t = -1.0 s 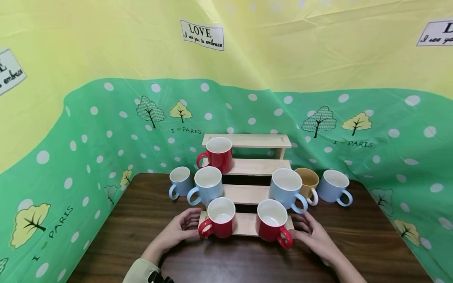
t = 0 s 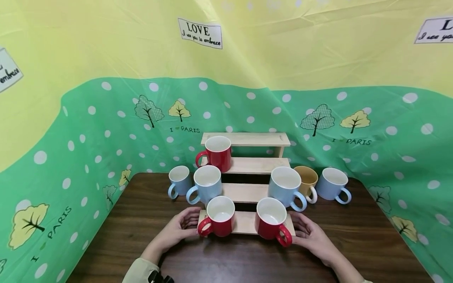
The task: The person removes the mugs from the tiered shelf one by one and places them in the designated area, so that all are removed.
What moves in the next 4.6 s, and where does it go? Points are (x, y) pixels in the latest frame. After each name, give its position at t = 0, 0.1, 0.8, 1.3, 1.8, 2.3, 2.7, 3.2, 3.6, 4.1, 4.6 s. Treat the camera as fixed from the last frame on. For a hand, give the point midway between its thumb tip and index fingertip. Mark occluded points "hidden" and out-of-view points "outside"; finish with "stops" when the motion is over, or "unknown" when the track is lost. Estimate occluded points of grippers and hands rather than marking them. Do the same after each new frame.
left hand: (207, 220) (207, 220) (209, 221) (204, 222) (183, 195) (186, 155) (199, 143) (217, 143) (224, 143) (227, 146) (228, 147)

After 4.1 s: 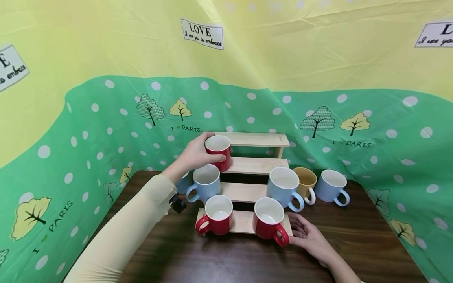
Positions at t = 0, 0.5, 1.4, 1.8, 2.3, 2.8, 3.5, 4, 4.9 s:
red mug with white interior: (218, 153) (218, 152) (217, 153) (216, 148) (214, 141) (203, 132) (171, 130) (149, 133) (143, 148)
left hand: (227, 146) (227, 146) (227, 146) (226, 142) (223, 136) (212, 127) (179, 122) (156, 126) (147, 141)

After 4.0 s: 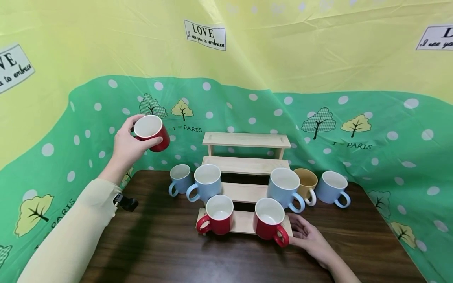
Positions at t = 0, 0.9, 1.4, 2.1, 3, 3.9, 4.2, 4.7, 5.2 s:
red mug with white interior: (151, 133) (145, 147) (148, 156) (153, 165) (156, 174) stops
left hand: (158, 125) (149, 140) (153, 150) (157, 159) (160, 168) (160, 171) (160, 171) (157, 159) (158, 150)

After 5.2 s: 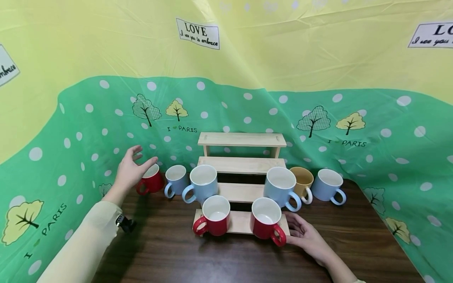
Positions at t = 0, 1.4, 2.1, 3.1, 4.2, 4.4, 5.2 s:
light blue mug with white interior: (204, 183) (204, 183) (204, 183) (204, 183) (198, 174) (197, 173) (184, 173)
left hand: (152, 151) (202, 169) (209, 174) (211, 176) (206, 167) (204, 166) (191, 165)

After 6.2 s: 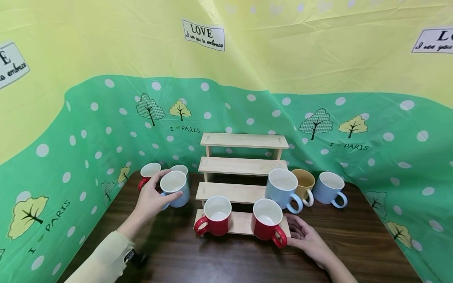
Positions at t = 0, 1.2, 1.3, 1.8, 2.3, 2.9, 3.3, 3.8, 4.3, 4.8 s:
light blue mug with white interior: (175, 189) (173, 199) (173, 199) (171, 201) (167, 202) stops
left hand: (182, 183) (179, 194) (179, 194) (177, 196) (174, 197) (173, 196) (173, 193) (187, 196) (196, 207) (202, 215)

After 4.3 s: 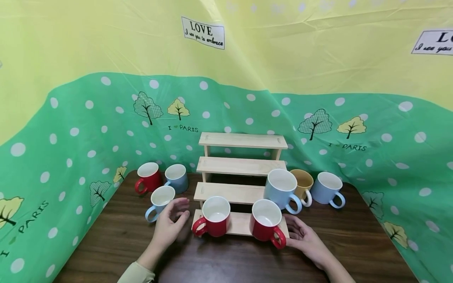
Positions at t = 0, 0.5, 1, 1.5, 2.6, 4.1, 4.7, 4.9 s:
left hand: (194, 207) (200, 215) (202, 219) stops
right hand: (289, 226) (290, 225) (292, 226) (306, 211) (292, 179) stops

